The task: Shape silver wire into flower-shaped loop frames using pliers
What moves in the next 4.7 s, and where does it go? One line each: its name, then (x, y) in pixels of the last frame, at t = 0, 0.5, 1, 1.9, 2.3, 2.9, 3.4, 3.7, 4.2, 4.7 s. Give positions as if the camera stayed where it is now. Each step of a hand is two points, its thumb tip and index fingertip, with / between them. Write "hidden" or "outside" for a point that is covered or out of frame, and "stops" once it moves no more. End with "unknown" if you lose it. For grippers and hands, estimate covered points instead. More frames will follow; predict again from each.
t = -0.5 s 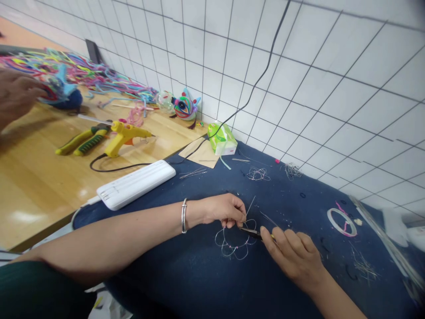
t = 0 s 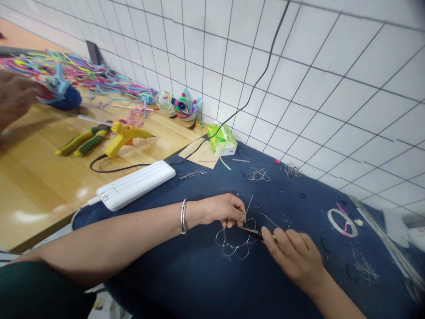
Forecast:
right hand: (274, 242)/(263, 232) (271, 242)/(263, 231) (263, 248)/(262, 233) (268, 244)/(265, 229) (268, 244)/(265, 229) (269, 245)/(267, 229) (268, 245)/(266, 230) (267, 246)/(267, 231) (268, 247)/(267, 233) (270, 249)/(265, 243)

